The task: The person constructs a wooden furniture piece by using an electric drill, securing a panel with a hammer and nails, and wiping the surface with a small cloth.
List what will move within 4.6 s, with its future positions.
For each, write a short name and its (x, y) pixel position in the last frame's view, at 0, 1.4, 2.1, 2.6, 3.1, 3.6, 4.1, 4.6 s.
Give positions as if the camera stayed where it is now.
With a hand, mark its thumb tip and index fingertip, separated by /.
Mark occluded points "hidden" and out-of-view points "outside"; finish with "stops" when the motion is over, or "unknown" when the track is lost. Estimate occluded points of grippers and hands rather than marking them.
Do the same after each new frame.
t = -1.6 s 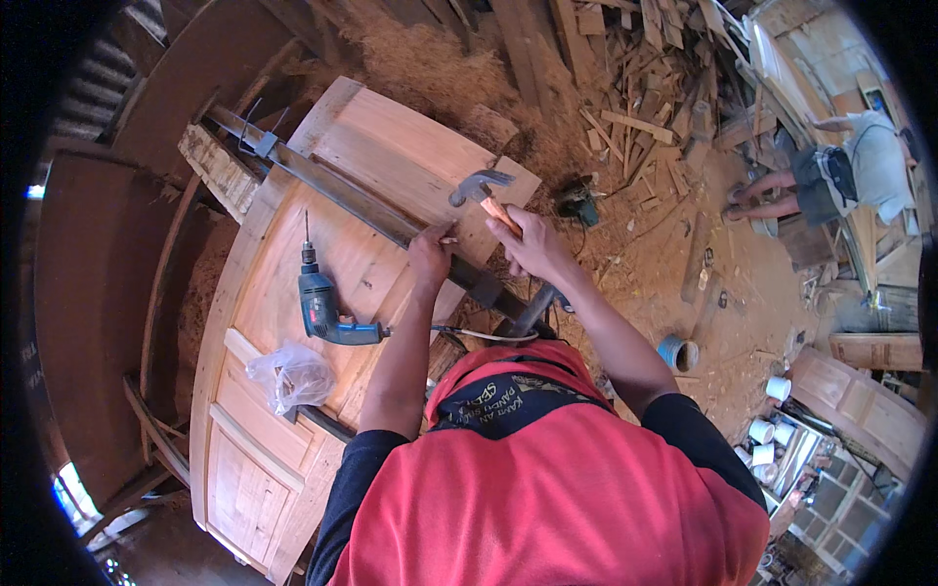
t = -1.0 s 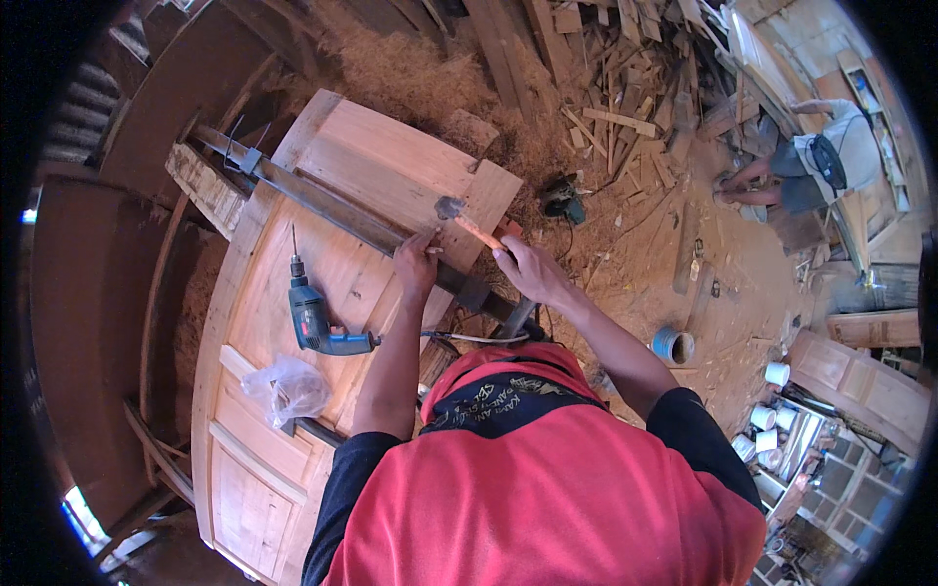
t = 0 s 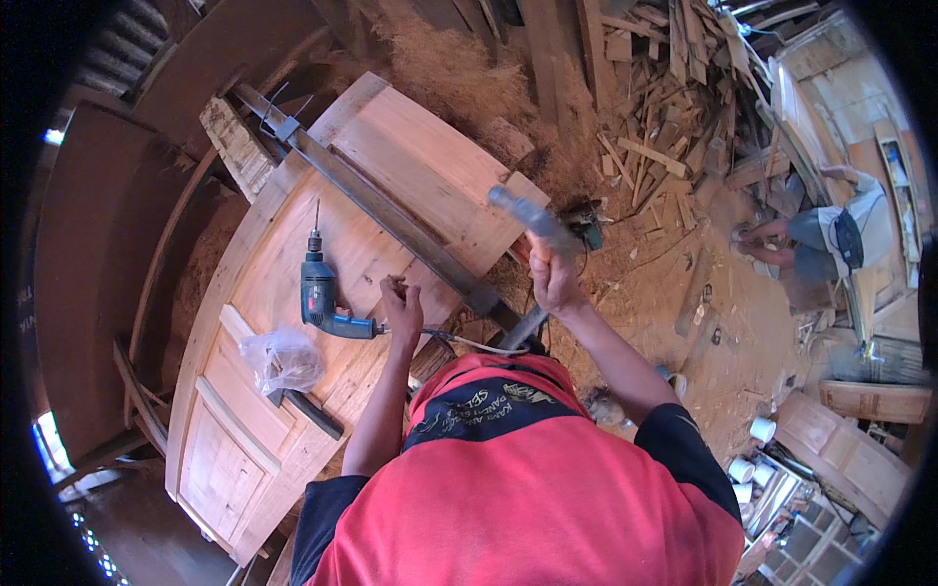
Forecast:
claw hammer with orange and black handle: (538, 242) (526, 211) (495, 249) (492, 216) (522, 223) (563, 199) (616, 226) (557, 211)
small bunch of wooden pegs: (399, 284) (424, 361) (462, 408) (459, 340) (457, 327) (473, 253) (474, 207) (483, 212)
left hand: (410, 283)/(402, 279) (428, 367)/(437, 357) (469, 410)/(471, 413) (471, 343)/(465, 339) (467, 321)/(462, 316) (484, 250)/(475, 241) (483, 202)/(479, 201) (487, 213)/(483, 204)
right hand: (530, 260)/(531, 244) (529, 243)/(536, 238) (518, 266)/(528, 261) (520, 239)/(526, 233) (533, 240)/(531, 229) (581, 230)/(589, 233) (619, 256)/(623, 270) (584, 250)/(587, 241)

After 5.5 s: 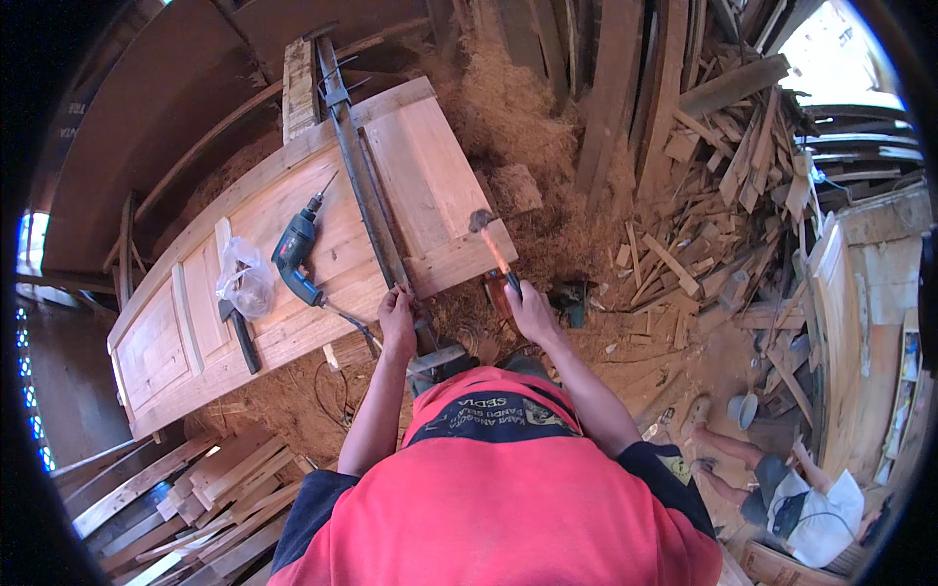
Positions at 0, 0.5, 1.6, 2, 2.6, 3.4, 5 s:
claw hammer with orange and black handle: (497, 253) (490, 242) (545, 280) (559, 274) (489, 255) (486, 273) (400, 103)
small bunch of wooden pegs: (400, 293) (415, 283) (409, 294) (412, 298) (414, 298) (368, 236) (342, 113)
left hand: (406, 291)/(409, 290) (415, 288)/(417, 283) (409, 292)/(414, 293) (412, 294)/(417, 295) (419, 296)/(423, 297) (363, 229)/(370, 230) (352, 113)/(345, 108)
right hand: (508, 289)/(517, 288) (508, 285)/(516, 281) (516, 292)/(526, 289) (522, 290)/(525, 280) (508, 294)/(520, 295) (511, 302)/(523, 304) (410, 144)/(419, 147)

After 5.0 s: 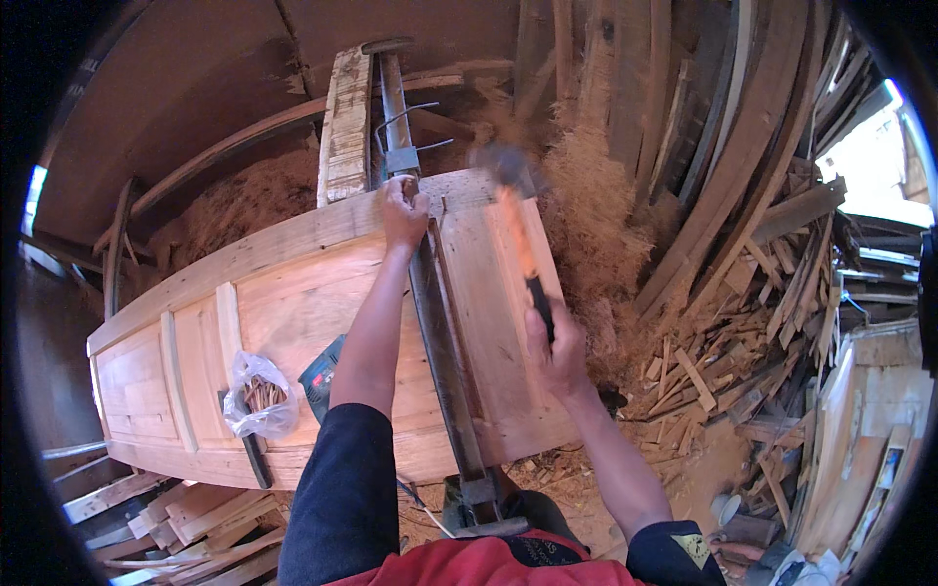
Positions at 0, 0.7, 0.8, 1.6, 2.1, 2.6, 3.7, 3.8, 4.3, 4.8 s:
claw hammer with orange and black handle: (520, 237) (467, 236) (470, 226) (477, 227) (477, 205) (487, 222) (551, 337) (549, 337) (551, 337) (561, 183)
small bunch of wooden pegs: (409, 189) (396, 192) (396, 188) (393, 187) (398, 189) (397, 184) (473, 187) (472, 191) (482, 195) hidden
left hand: (422, 193)/(413, 182) (401, 197)/(398, 190) (401, 194)/(397, 186) (396, 192)/(396, 185) (395, 194)/(398, 191) (403, 183)/(399, 179) (485, 183)/(482, 179) (482, 185)/(480, 183) (488, 192)/(484, 186) (486, 229)/(462, 208)
right hand: (531, 317)/(534, 313) (487, 266)/(498, 264) (485, 270)/(501, 268) (491, 271)/(503, 272) (493, 263)/(503, 267) (497, 273)/(504, 277) (551, 382)/(550, 392) (551, 383)/(546, 396) (551, 382)/(550, 391) (554, 252)/(564, 244)

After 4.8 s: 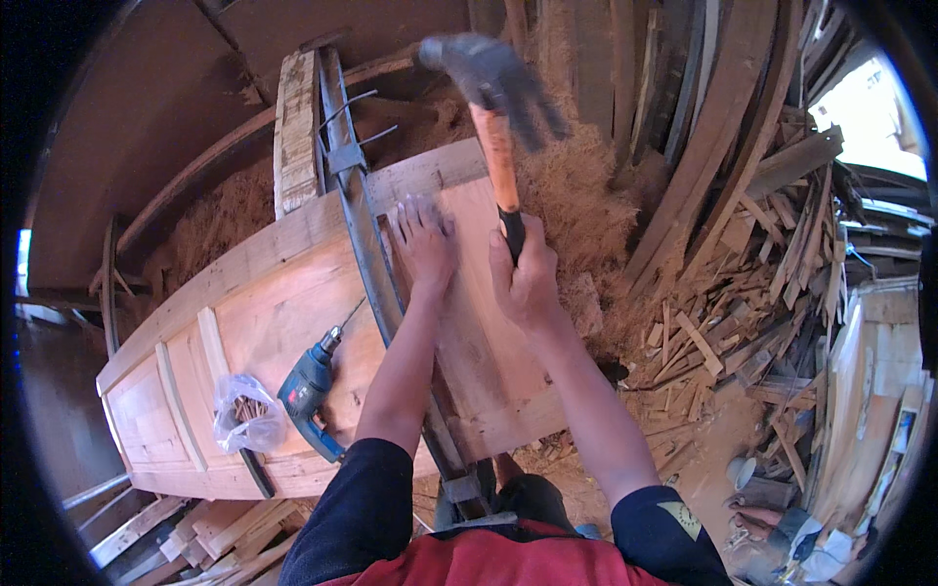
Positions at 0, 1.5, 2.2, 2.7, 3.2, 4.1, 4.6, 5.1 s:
claw hammer with orange and black handle: (501, 161) (469, 210) (487, 203) (514, 362) (519, 368) stops
long metal bar clamp: (388, 315) (388, 315) (388, 315) (388, 315) (388, 315) (421, 328) (386, 388) (356, 417)
left hand: (443, 217)/(416, 198) (438, 230)/(419, 202) (436, 228)/(418, 201) (424, 332)/(418, 313) (450, 527)/(444, 516) (432, 476)/(431, 465) (449, 443)/(454, 442) (456, 445)/(459, 442)
right hand: (496, 242)/(510, 230) (487, 258)/(502, 255) (504, 243)/(518, 252) (546, 406)/(555, 391) (523, 467)/(517, 469) (558, 451)/(541, 445) (577, 496)/(561, 503) (429, 551)/(440, 557)

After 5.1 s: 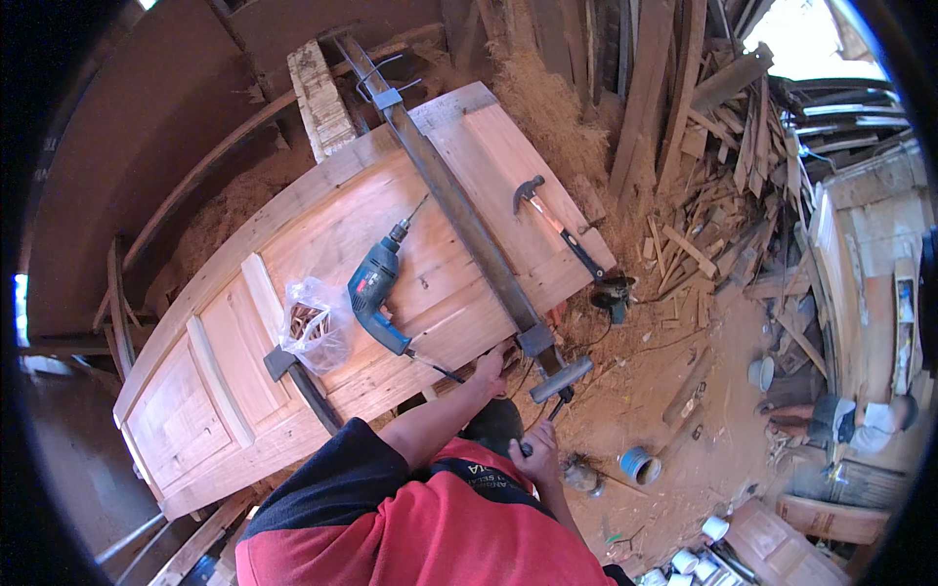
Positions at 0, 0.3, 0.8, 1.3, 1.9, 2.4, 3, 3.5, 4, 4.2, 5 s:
oblong pinkish wood block: hidden hidden hidden hidden hidden (472, 367) (441, 310) (439, 280) stops
small pale wood block: hidden hidden hidden hidden hidden hidden hidden hidden hidden (392, 143) (342, 174)
left hand: (509, 341)/(511, 340) (511, 340)/(513, 342) (511, 343)/(515, 344) (508, 344)/(508, 344) (508, 342)/(510, 342) (484, 354)/(483, 368) (425, 315)/(421, 332) (379, 128)/(371, 126) (385, 137)/(383, 147) (388, 143)/(387, 150) (331, 183)/(333, 174)
right hand: (516, 441)/(527, 445) (493, 428)/(505, 411) (558, 396)/(542, 388) (605, 378)/(605, 372) (545, 428)/(543, 425) (525, 423)/(528, 416) (532, 426)/(534, 410) (534, 438)/(534, 424) (536, 434)/(546, 419) (551, 411)/(582, 398) (556, 413)/(567, 408)

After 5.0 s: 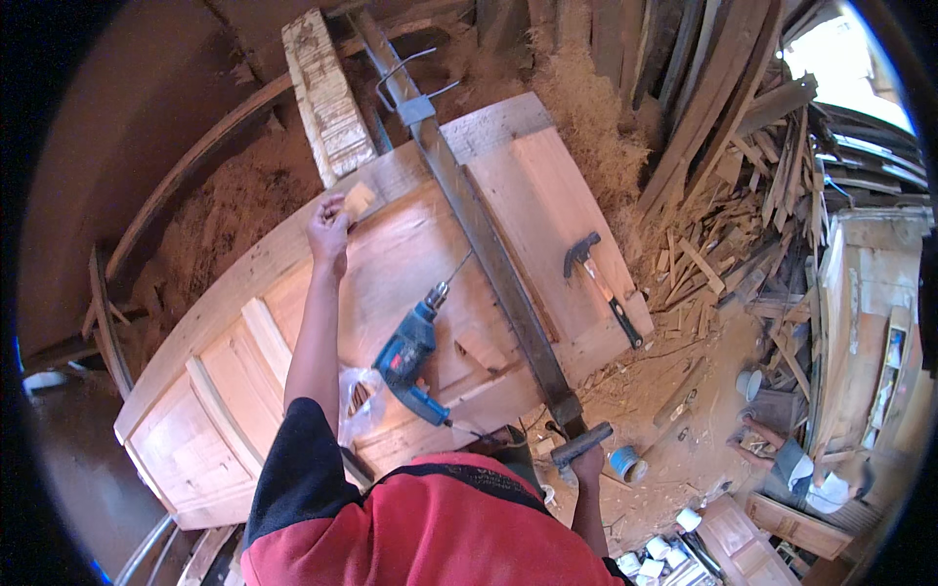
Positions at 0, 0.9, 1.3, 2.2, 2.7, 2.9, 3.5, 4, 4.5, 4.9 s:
long metal bar clamp: (495, 261) (511, 278) stops
small pale wood block: (356, 201) (374, 293) stops
flat square wood piece: (545, 446) (545, 446) (545, 446) (545, 446) (545, 446) (545, 446) (541, 441) (534, 448) (456, 514) (290, 481)
left hand: (343, 210)/(344, 198) (464, 488)/(459, 465) (396, 506)/(385, 490) (408, 469)/(416, 453) (452, 460)/(463, 431) (460, 463)/(467, 430) (464, 454)/(453, 425) (448, 459)/(438, 426) (451, 516)/(451, 487) (287, 481)/(286, 478)
right hand: (570, 446)/(580, 441) (534, 414)/(535, 399) (485, 366)/(487, 348) (424, 535)/(421, 535) (492, 530)/(491, 529) (536, 509)/(537, 508) (536, 440)/(545, 446) (532, 449)/(533, 449) (464, 513)/(462, 503) (385, 493)/(390, 484)

